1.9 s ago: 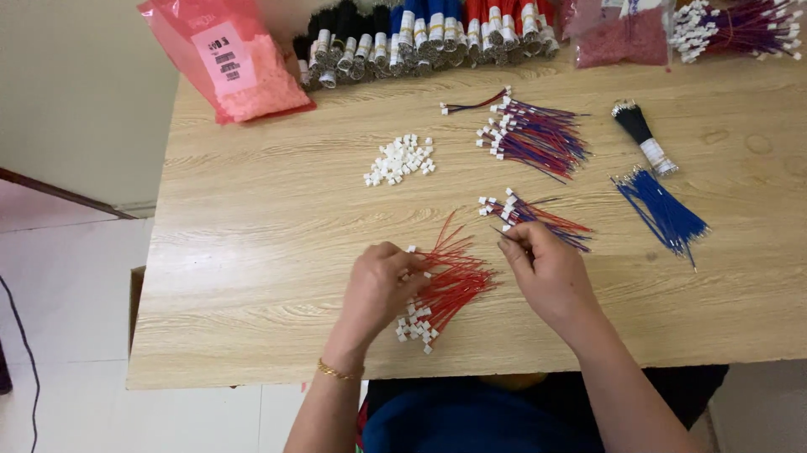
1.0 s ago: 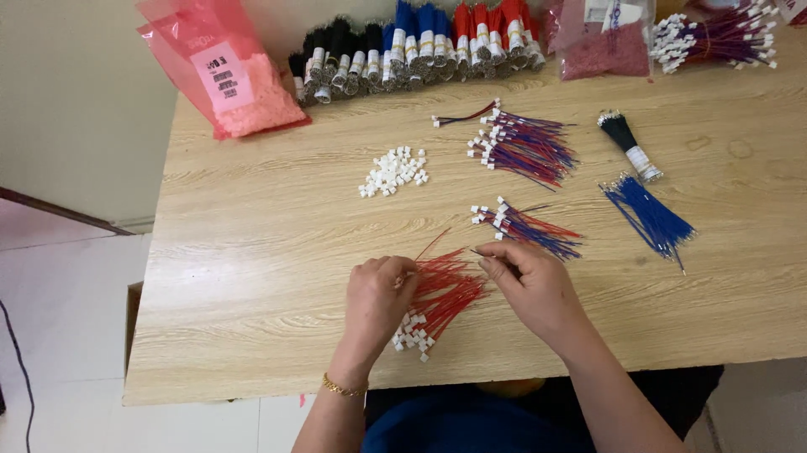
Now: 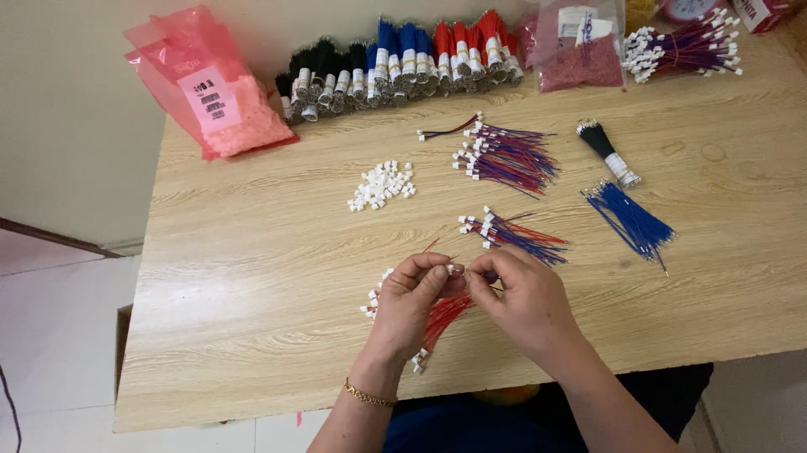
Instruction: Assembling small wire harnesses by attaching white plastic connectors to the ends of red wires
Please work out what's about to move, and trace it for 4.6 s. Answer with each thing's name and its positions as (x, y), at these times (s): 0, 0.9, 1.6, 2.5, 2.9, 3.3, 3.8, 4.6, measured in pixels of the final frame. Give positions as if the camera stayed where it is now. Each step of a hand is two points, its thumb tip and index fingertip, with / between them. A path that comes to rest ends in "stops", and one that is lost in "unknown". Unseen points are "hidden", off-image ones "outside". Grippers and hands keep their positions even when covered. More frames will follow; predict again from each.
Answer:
bunch of blue wires: (628, 218) (628, 218) (628, 218) (619, 202) (625, 202) (659, 162) (542, 225) (489, 266)
left hand: (444, 271)/(448, 262) (457, 272)/(459, 261) (392, 293)/(387, 281) (391, 291)/(388, 281) (390, 290)/(387, 280) (394, 289)/(388, 276) (426, 215)/(444, 190) (468, 267)/(472, 260)
right hand: (469, 273)/(474, 277) (474, 272)/(478, 274) (567, 209)/(575, 201) (609, 204)/(630, 202) (619, 199)/(633, 203) (665, 170)/(663, 176) (558, 231)/(548, 225) (481, 271)/(477, 260)

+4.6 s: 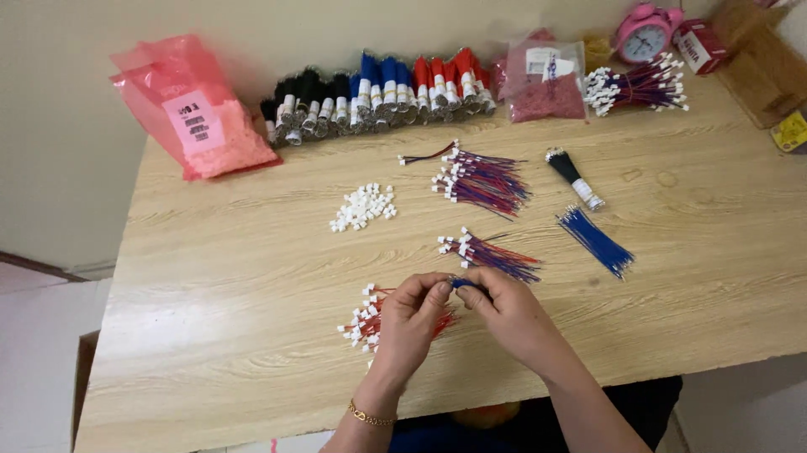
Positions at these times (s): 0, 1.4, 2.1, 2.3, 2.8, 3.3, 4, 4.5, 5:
bunch of blue wires: (467, 286) (472, 289) (477, 296) (472, 294) (469, 294) (472, 295) (476, 265) (514, 244) (560, 231)
red wire with white connector: hidden (376, 290) (382, 281) (424, 289) (439, 289) (442, 295) (462, 266) hidden hidden
red wire with white connector: hidden hidden hidden hidden hidden hidden hidden (381, 292) (367, 265)
left hand: (447, 287)/(451, 281) (363, 287)/(359, 277) (358, 291)/(361, 289) (421, 299)/(418, 291) (434, 294)/(425, 285) (433, 298)/(428, 288) (384, 270)/(377, 249) (371, 296)/(371, 284) (355, 278)/(351, 268)
right hand: (459, 291)/(455, 281) (462, 293)/(457, 281) (460, 298)/(458, 287) (457, 300)/(455, 284) (462, 300)/(460, 285) (461, 299)/(461, 292) (473, 270)/(473, 265) (506, 245)/(500, 247) (558, 237)/(556, 223)

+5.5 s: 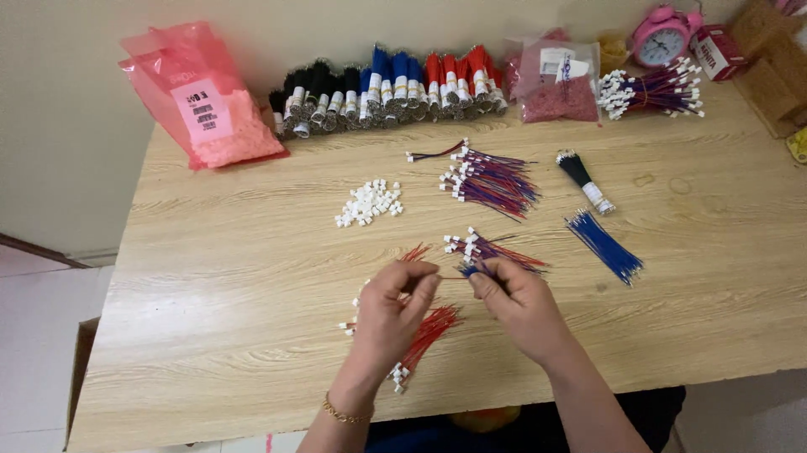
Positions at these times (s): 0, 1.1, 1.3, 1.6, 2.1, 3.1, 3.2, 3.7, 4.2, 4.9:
bunch of blue wires: (474, 269) (489, 285) (489, 287) (484, 289) (485, 287) (490, 265) (497, 250) (536, 243) (498, 269) (477, 291)
red wire with white connector: (446, 278) (455, 282) (453, 281) (452, 284) (457, 286) (473, 265) (483, 258) hidden hidden hidden
red wire with white connector: hidden hidden hidden hidden hidden hidden hidden (371, 303) (315, 262) (448, 287)
left hand: (435, 280)/(435, 271) (447, 282)/(451, 275) (447, 282)/(449, 273) (443, 286)/(449, 277) (447, 287)/(454, 280) (430, 279)/(425, 253) (383, 281)/(377, 261) (365, 306)/(362, 300) (295, 290)/(298, 281) (444, 290)/(447, 289)
right hand: (475, 275)/(471, 279) (472, 283)/(474, 277) (474, 290)/(473, 276) (470, 291)/(474, 275) (472, 292)/(477, 284) (483, 271)/(483, 268) (494, 255)/(498, 257) (529, 241)/(517, 233) (497, 277)/(491, 274) (464, 302)/(463, 281)

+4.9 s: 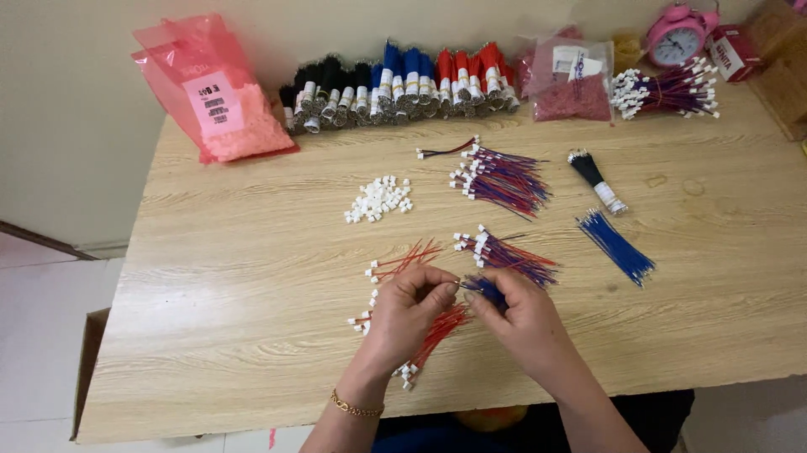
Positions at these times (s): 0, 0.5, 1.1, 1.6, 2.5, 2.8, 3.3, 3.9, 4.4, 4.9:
bunch of blue wires: (487, 289) (486, 285) (486, 288) (482, 287) (526, 242) (534, 237) (489, 265) (500, 280) (493, 286) (489, 286)
red wire with white connector: (458, 284) (454, 282) (460, 289) (459, 288) (499, 252) hidden hidden hidden hidden hidden
red wire with white connector: hidden hidden hidden hidden (391, 271) (388, 266) (377, 246) (459, 279) (454, 283) (455, 286)
left hand: (453, 287)/(456, 286) (448, 285)/(457, 271) (452, 292)/(457, 279) (455, 292)/(457, 274) (378, 270)/(370, 266) (381, 274)/(375, 267) (360, 265)/(365, 253) (452, 285)/(457, 273) (447, 288)/(450, 277) (451, 288)/(451, 277)
right hand: (473, 300)/(473, 279) (479, 289)/(477, 275) (474, 289)/(478, 286) (469, 288)/(475, 286) (516, 242)/(514, 243) (527, 245)/(530, 237) (493, 270)/(485, 284) (478, 284)/(477, 278) (473, 284)/(476, 284) (473, 285)/(479, 285)

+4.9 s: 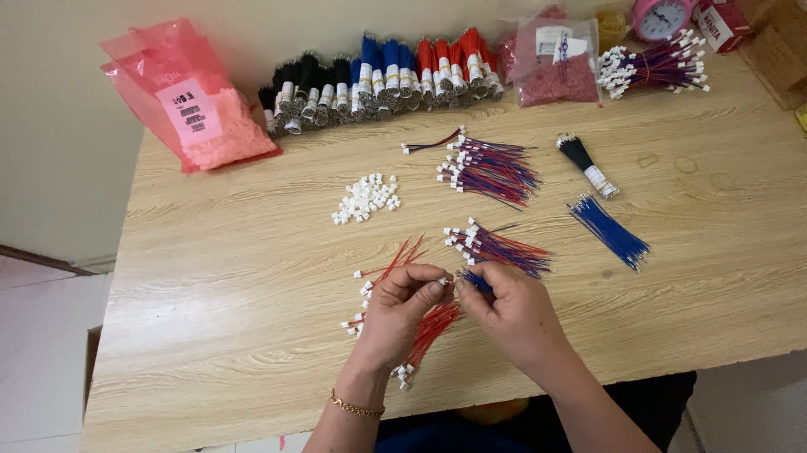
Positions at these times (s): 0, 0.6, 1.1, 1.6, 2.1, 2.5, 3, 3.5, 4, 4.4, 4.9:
bunch of blue wires: (477, 281) (475, 281) (485, 256) (536, 228) (491, 260) (480, 277) (483, 277) (477, 280) (476, 280) stops
red wire with white connector: (444, 282) (445, 284) (466, 254) hidden hidden hidden hidden hidden hidden hidden hidden
red wire with white connector: hidden hidden hidden (375, 277) (386, 254) (450, 276) stops
left hand: (439, 285)/(440, 273) (443, 287)/(442, 274) (400, 260)/(396, 239) (364, 280)/(360, 271) (376, 260)/(381, 250) (446, 280)/(448, 277) (444, 278)/(448, 283) (437, 279)/(440, 267) stops
right hand: (461, 281)/(467, 280) (463, 283)/(467, 282) (482, 270)/(484, 268) (527, 226)/(517, 219) (478, 263)/(474, 266) (462, 284)/(456, 271) (463, 283)/(460, 278) (460, 282)/(465, 281) (459, 282)/(467, 282) (459, 282)/(468, 283) (457, 282)/(460, 278)

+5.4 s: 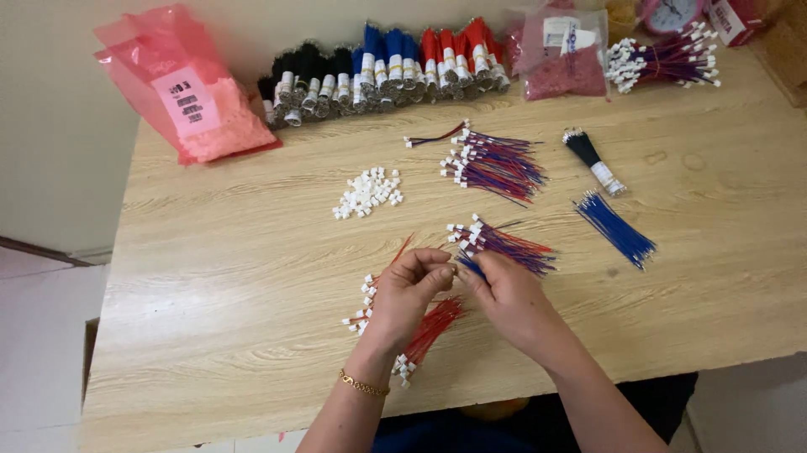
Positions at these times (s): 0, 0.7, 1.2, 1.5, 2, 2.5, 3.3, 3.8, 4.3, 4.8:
bunch of blue wires: (472, 266) (527, 225) (479, 260) (476, 262) (486, 283) (483, 284) (480, 280) (476, 282) (497, 244) (510, 235)
red wire with white connector: hidden (377, 277) (394, 270) (366, 267) (453, 285) (453, 281) (455, 282) (458, 286) (484, 250) hidden
left hand: (450, 272)/(446, 257) (371, 289)/(365, 271) (385, 288)/(382, 284) (363, 287)/(361, 278) (448, 287)/(452, 278) (441, 284)/(450, 275) (446, 284)/(450, 275) (452, 288)/(453, 278) (357, 265)/(352, 259) (387, 261)/(388, 250)
right hand: (465, 274)/(465, 270) (518, 225)/(513, 228) (474, 269)/(471, 262) (473, 271)/(467, 273) (467, 287)/(466, 287) (467, 287)/(464, 275) (463, 282)/(471, 285) (462, 281)/(465, 280) (490, 243)/(491, 244) (503, 247)/(500, 239)

